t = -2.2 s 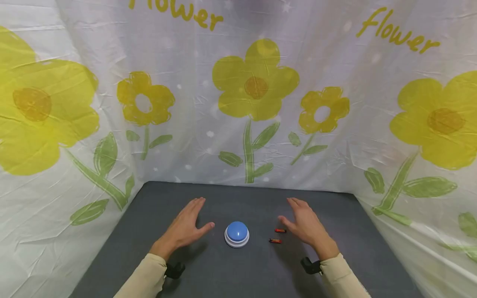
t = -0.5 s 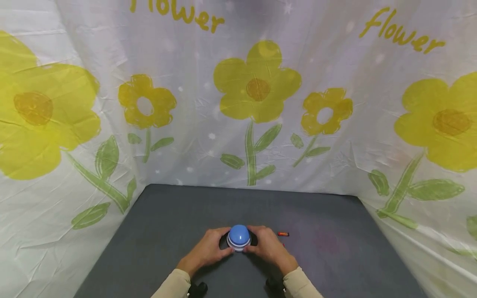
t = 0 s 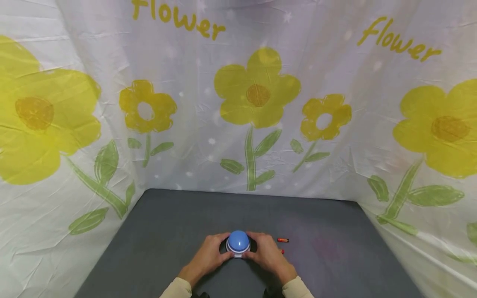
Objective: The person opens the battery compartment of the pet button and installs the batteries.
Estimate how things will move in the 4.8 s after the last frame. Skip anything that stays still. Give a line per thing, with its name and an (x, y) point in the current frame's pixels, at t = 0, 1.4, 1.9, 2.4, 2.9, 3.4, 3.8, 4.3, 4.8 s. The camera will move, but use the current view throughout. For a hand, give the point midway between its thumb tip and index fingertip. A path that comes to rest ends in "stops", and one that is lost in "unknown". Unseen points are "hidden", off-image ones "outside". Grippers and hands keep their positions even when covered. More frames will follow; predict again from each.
round blue and white pet button: (238, 243) (238, 231) (238, 221) (240, 224) (239, 226) (239, 233) (237, 239) (236, 245) (236, 246)
white plastic battery cover: hidden hidden hidden hidden (240, 221) (239, 227) (238, 234) (237, 239) (236, 240)
left hand: (230, 243) (226, 230) (224, 219) (227, 222) (225, 223) (225, 230) (224, 238) (223, 243) (223, 245)
right hand: (240, 243) (244, 231) (243, 225) (245, 224) (245, 226) (245, 233) (244, 239) (242, 245) (241, 247)

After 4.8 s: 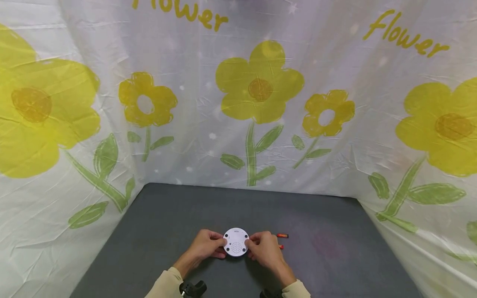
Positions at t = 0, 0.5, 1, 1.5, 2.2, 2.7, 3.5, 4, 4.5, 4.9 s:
white plastic battery cover: (236, 236) (237, 235) (236, 235) (235, 235) (235, 235) (234, 233) (266, 223) (300, 231) (306, 244) (307, 248)
right hand: (241, 243) (243, 235) (232, 233) (230, 235) (230, 234) (229, 231) (262, 220) (295, 228) (302, 240) (304, 244)

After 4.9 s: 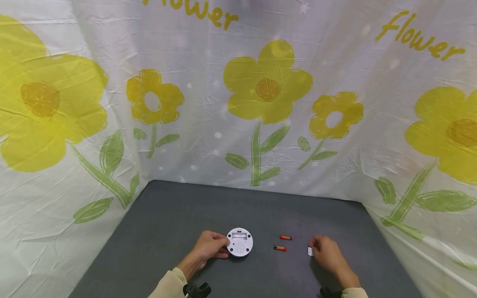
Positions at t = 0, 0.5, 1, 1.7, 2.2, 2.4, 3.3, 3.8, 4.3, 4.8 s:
red and black battery: (285, 238) (285, 238) (285, 238) (285, 238) (284, 237) (284, 236) (271, 223) (259, 223) (248, 228) (242, 231)
right hand: (307, 247) (305, 243) (291, 234) (280, 234) (281, 238) (280, 237) (266, 224) (254, 225) (243, 229) (239, 232)

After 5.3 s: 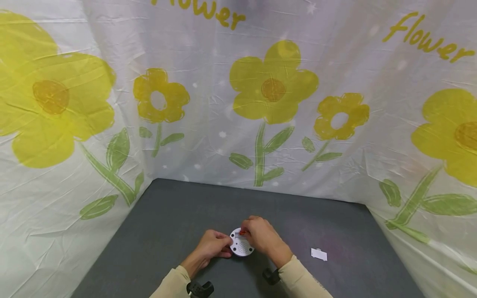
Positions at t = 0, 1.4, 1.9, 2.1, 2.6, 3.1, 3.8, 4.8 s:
right hand: (240, 233) (244, 230) (244, 233) (244, 233) (244, 232) (255, 225) (270, 231) (275, 244)

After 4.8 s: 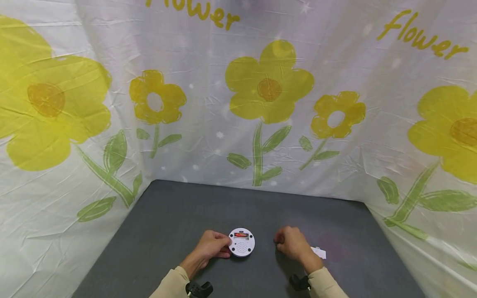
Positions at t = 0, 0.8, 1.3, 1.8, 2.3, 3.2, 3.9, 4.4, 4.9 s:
red and black battery: (278, 248) (278, 247) (269, 238) (257, 232) (245, 230) (238, 236) (237, 236) hidden hidden
right hand: (274, 243) (274, 244) (265, 237) (252, 231) (240, 230) (233, 236) (235, 229) (234, 234) (235, 234)

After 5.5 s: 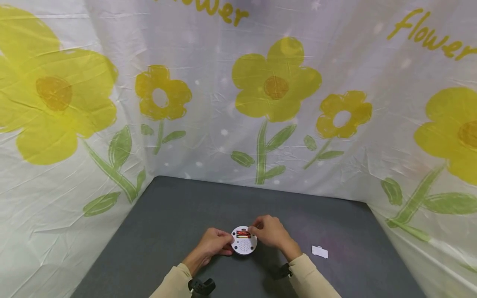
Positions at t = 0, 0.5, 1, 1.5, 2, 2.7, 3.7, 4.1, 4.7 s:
white plastic battery cover: (320, 252) (320, 252) (320, 252) (320, 252) (318, 250) (314, 248) (290, 223) (275, 216) (259, 215)
right hand: (246, 229) (283, 227) (305, 233) (313, 244) (314, 250) (309, 249) (284, 225) (271, 216) (255, 215)

